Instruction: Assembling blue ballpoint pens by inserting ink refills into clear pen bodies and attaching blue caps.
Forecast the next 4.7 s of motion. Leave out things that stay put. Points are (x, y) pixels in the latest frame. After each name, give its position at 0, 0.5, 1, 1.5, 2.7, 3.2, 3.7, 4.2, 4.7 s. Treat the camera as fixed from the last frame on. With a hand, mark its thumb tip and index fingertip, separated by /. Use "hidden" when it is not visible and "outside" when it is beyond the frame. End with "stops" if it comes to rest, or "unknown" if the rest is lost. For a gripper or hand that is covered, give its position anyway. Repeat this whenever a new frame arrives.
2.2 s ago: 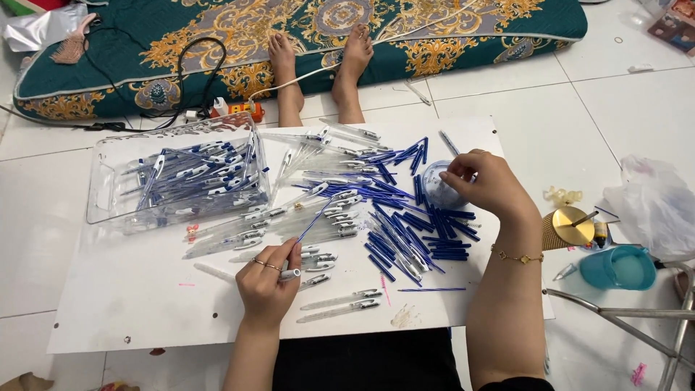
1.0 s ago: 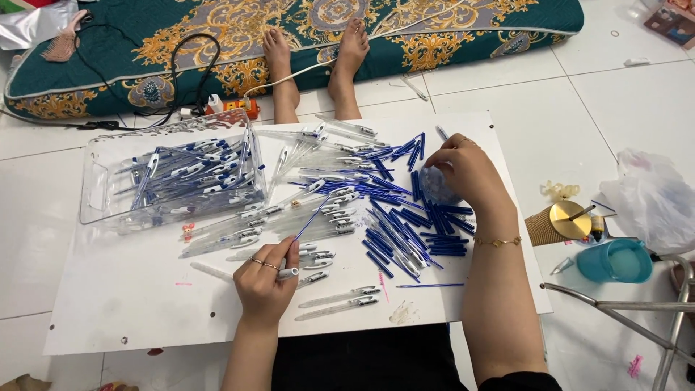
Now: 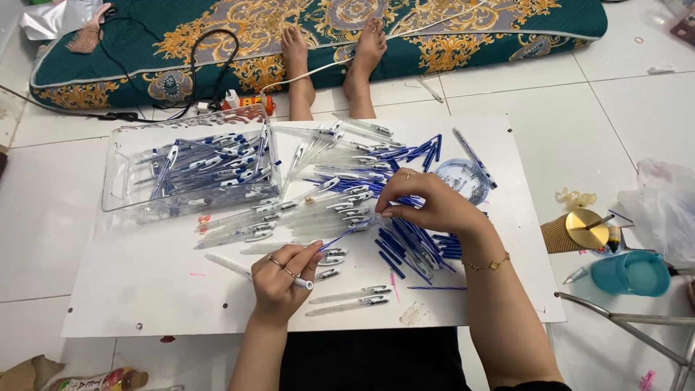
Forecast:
clear pen barrel with white clip: (291, 279) (292, 279) (302, 275) hidden (250, 250) (254, 250) (258, 251) (262, 250) (282, 242)
thin blue ink refill: (335, 240) (340, 236) (349, 234) (395, 183) (325, 216) (330, 218) (332, 217) (328, 225) (340, 215)
blue tubular pen cap: (392, 265) (392, 265) (392, 265) (394, 264) (281, 220) (288, 222) (295, 225) (298, 223) (318, 197)
tiny metal spring: (376, 217) (374, 215) (367, 225) hidden (354, 212) (354, 215) (356, 209) (353, 227) (355, 228)
left hand: (320, 249)/(320, 243) (323, 248)/(325, 243) (334, 245)/(337, 241) (379, 259)/(391, 262) (286, 218)/(277, 218) (293, 222)/(283, 220) (300, 226)/(289, 222) (306, 225)/(295, 222) (337, 237)/(302, 198)
right hand: (386, 219)/(381, 212) (384, 210)/(381, 209) (372, 223)/(372, 223) (407, 182)/(406, 177) (365, 212)/(358, 212) (363, 212)/(358, 213) (366, 206)/(360, 206) (359, 230)/(353, 223) (361, 232)/(354, 226)

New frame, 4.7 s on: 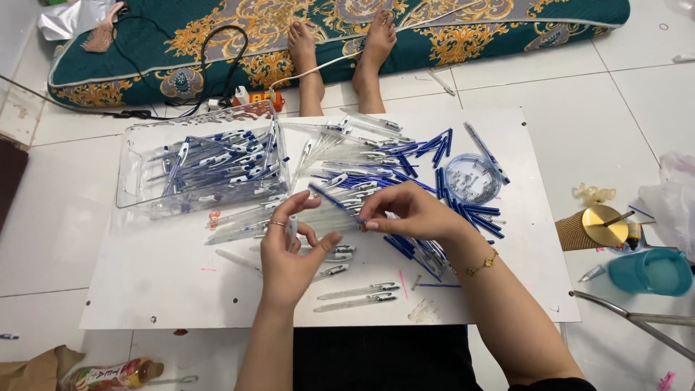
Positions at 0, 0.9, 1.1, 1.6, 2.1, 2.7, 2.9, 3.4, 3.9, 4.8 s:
clear pen barrel with white clip: (289, 239) (347, 255) (344, 254) (341, 252) (330, 248) (325, 252) (324, 252) (326, 252) (324, 251) (296, 211)
thin blue ink refill: (346, 212) (374, 197) (377, 211) (370, 216) (359, 210) (362, 223) (358, 221) (354, 229) hidden hidden
blue tubular pen cap: (324, 194) (393, 148) (410, 172) (398, 178) (382, 182) (391, 203) (382, 198) (378, 207) (351, 229) hidden
left hand: (343, 234)/(308, 196) (362, 255)/(364, 235) (359, 253)/(361, 234) (350, 243)/(363, 239) (338, 235)/(352, 245) (344, 234)/(353, 252) (342, 233)/(348, 254) (340, 236)/(343, 251) (347, 237)/(346, 244) (306, 210)/(306, 200)
right hand: (367, 229)/(360, 223) (367, 227)/(368, 217) (366, 235)/(366, 227) (362, 240)/(359, 234) (362, 234)/(352, 232) (366, 250)/(343, 239) (368, 248)/(348, 237) (390, 184)/(395, 214) (362, 212)/(369, 232) (362, 209)/(356, 183)

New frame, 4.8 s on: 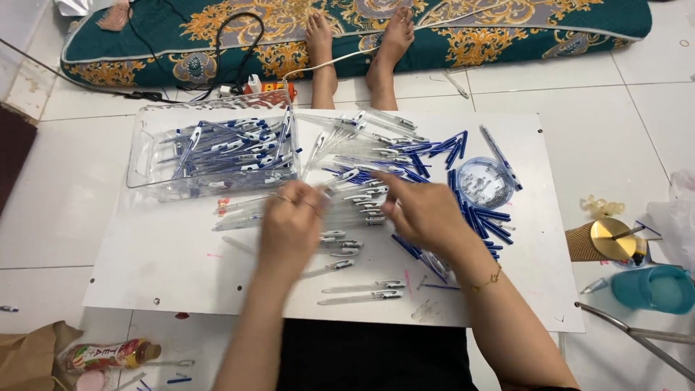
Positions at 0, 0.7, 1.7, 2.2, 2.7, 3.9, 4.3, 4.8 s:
clear pen barrel with white clip: (317, 200) (293, 134) stops
small round dish of springs: (484, 182) (484, 182) (484, 182) (505, 185) (464, 186) (457, 187) stops
left hand: (321, 200)/(323, 190) (296, 211)/(306, 205) (315, 254)/(315, 245) (489, 181)/(498, 185) (441, 181)/(449, 181) (371, 268)/(375, 248) (345, 249)/(340, 210) (324, 245)/(316, 211)
right hand: (381, 203)/(376, 176) (401, 241)/(403, 235) (454, 275)/(457, 274) (460, 284)/(472, 285) (462, 286)/(467, 285) (512, 232)/(506, 222) (509, 226)/(510, 222) (493, 219)/(492, 209)

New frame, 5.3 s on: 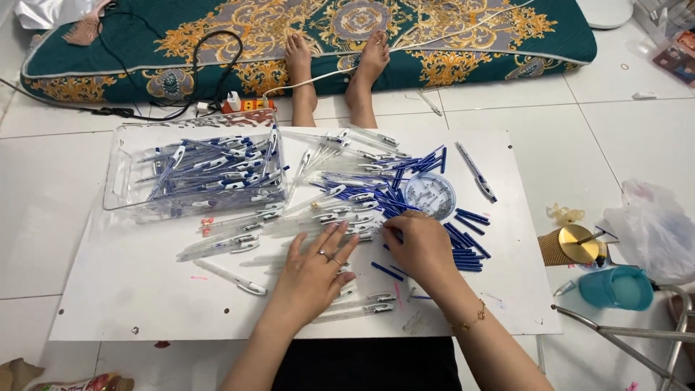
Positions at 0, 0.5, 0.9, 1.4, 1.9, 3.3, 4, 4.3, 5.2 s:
clear pen barrel with white clip: (313, 291) (313, 291) (313, 291) (313, 291) (313, 291) (313, 291) (313, 291) (328, 294) (337, 293)
thin blue ink refill: hidden hidden hidden hidden hidden (378, 279) (388, 275) (399, 278) (388, 290)
left hand: (355, 273)/(356, 236) (323, 270)/(322, 240) (360, 254)/(357, 237) (368, 249)/(369, 247) (347, 252)/(348, 246) (340, 285)/(341, 276) (338, 300)/(329, 266) (319, 305)/(319, 293) (323, 298)/(324, 290)
right hand: (388, 232)/(389, 230) (390, 239)/(381, 222) (387, 239)/(379, 224) (382, 238)/(373, 232) (392, 234)/(388, 211) (411, 276)/(406, 276) (419, 276)/(414, 277) (434, 275)/(428, 276) (413, 286)/(410, 288)

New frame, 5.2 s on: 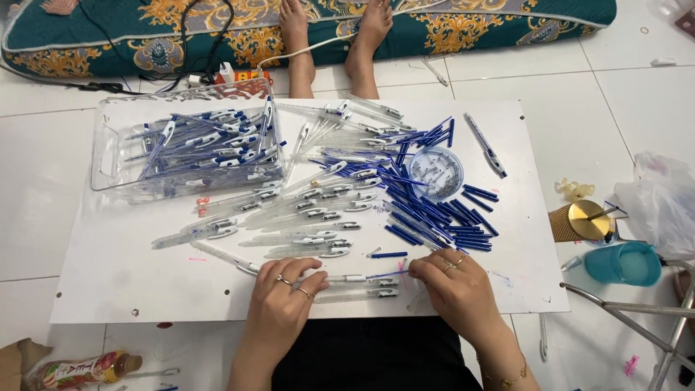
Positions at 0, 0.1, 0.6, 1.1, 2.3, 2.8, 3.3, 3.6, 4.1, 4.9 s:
clear pen barrel with white clip: (335, 279) (338, 282) (346, 286) (332, 288) (313, 269) (314, 270) (316, 275) (320, 278) (331, 292) (134, 141)
thin blue ink refill: (390, 274) (388, 279) (378, 285) (367, 291) (350, 266) (349, 265) hidden hidden hidden hidden
blue tubular pen cap: (389, 254) (389, 254) (389, 254) (389, 254) (378, 262) (375, 263) (368, 273) (367, 278) hidden hidden
left hand: (323, 282)/(325, 275) (331, 284)/(331, 276) (363, 298)/(362, 274) (363, 286)/(339, 284) (345, 264)/(322, 264) (345, 265)/(323, 263) (348, 272)/(328, 267) (354, 277)/(331, 267) (359, 293)/(343, 286) (196, 185)/(180, 149)
right hand: (416, 269)/(412, 271) (408, 276)/(404, 276) (393, 297)/(389, 294) (386, 298)/(379, 272) (395, 263)/(392, 260) (391, 263)/(388, 258) (389, 277)/(382, 273) (387, 279)/(380, 275) (362, 297)/(361, 277) (422, 262)/(418, 257)

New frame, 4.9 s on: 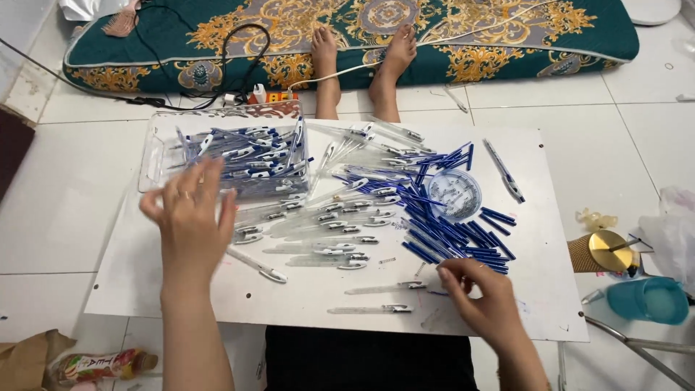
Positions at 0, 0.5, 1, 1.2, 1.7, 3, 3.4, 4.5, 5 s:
clear pen barrel with white clip: (185, 150) (217, 160) stops
thin blue ink refill: (443, 293) (443, 293) (443, 293) (443, 293) (457, 305) (403, 298) (413, 290) stops
tiny metal spring: (388, 261) (388, 261) (388, 261) (388, 261) hidden (374, 295) (400, 287) stops
clear pen barrel with white clip: (329, 264) (329, 264) (329, 264) (329, 264) (329, 264) (329, 264) (329, 264) (337, 270) (346, 276)
left hand: (231, 192)/(221, 158) (315, 273)/(318, 261) (347, 288)/(357, 277) (378, 274)/(386, 260) (390, 279)/(391, 276) (361, 287)/(367, 287) (359, 282)/(365, 285) (342, 270)/(343, 258) (355, 279)/(352, 269)
right hand: (440, 276)/(437, 271) (451, 306)/(449, 290) (420, 272)/(416, 263) (461, 285)/(458, 277) (476, 312)/(471, 308) (419, 303)/(418, 295) (432, 293)/(427, 291) (431, 297)/(428, 292) (426, 296)/(423, 291)

